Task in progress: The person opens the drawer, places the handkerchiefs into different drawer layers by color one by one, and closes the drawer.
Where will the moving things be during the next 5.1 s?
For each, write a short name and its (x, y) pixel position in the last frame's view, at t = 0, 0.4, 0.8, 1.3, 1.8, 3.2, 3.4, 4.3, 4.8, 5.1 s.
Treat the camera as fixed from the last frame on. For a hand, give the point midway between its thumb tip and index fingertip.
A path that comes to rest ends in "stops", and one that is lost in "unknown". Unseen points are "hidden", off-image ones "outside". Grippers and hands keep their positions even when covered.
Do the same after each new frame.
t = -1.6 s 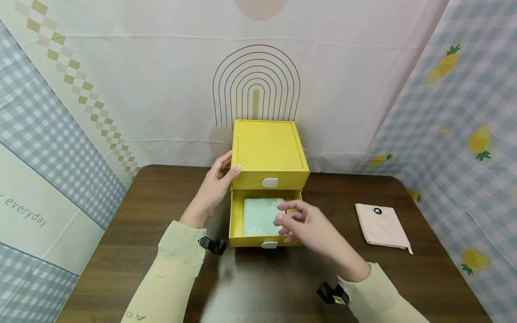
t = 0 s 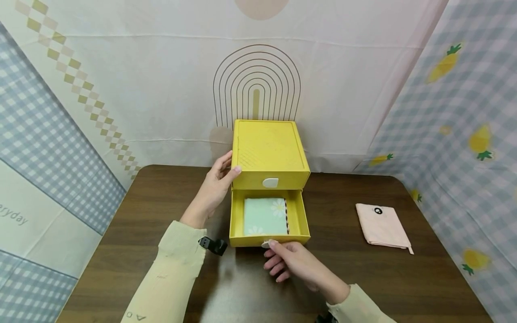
yellow drawer with white handle: (269, 225) (269, 220) (269, 214) (267, 203) (268, 196) stops
right hand: (269, 249) (269, 241) (269, 230) (266, 211) (265, 201) (268, 212) stops

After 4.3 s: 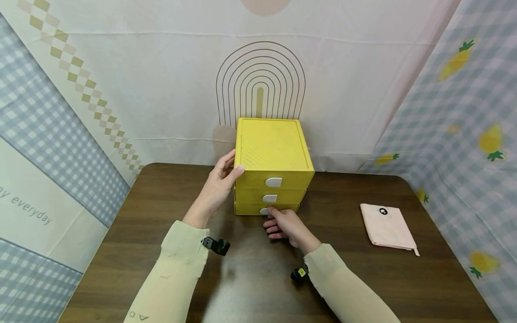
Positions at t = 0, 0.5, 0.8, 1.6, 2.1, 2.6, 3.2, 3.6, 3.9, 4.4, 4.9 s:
yellow drawer with white handle: (265, 210) (265, 210) (265, 210) (266, 213) (267, 218) (268, 222) (269, 226) (268, 230) (269, 234) stops
right hand: (269, 212) (268, 213) (268, 214) (268, 220) (269, 227) (271, 235) (272, 245) (271, 252) (271, 261) (271, 266) (275, 268)

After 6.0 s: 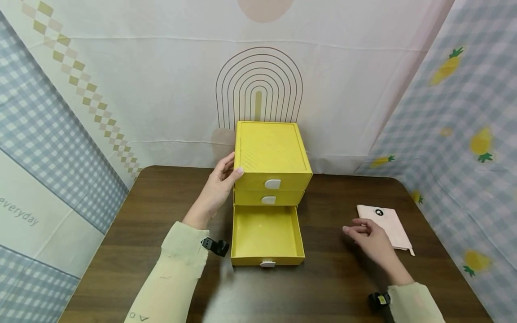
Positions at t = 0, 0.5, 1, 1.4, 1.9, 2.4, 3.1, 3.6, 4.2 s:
folded pink handkerchief: (385, 226) (385, 226) (380, 226) (380, 227) (378, 229) (375, 230) (363, 228) (355, 220) (309, 220)
right hand: (351, 223) (389, 214) (395, 219) (393, 222) (390, 224) (388, 227) (379, 222) (365, 211) (324, 214)

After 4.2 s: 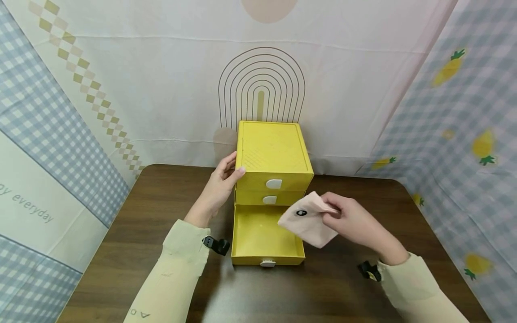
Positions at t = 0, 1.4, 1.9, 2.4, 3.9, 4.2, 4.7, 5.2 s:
folded pink handkerchief: (310, 220) (261, 234) (261, 234) (261, 234) (261, 234) (261, 234) (261, 234) (262, 224)
right hand: (325, 214) (262, 218) (262, 221) (265, 224) (266, 277) (267, 271) (267, 268) (267, 254)

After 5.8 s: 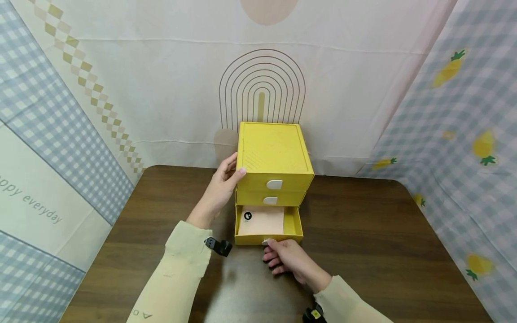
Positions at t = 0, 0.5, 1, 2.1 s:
yellow drawer with white handle: (269, 229) (268, 223) (267, 213) (265, 211)
right hand: (268, 246) (267, 235) (266, 221) (265, 214)

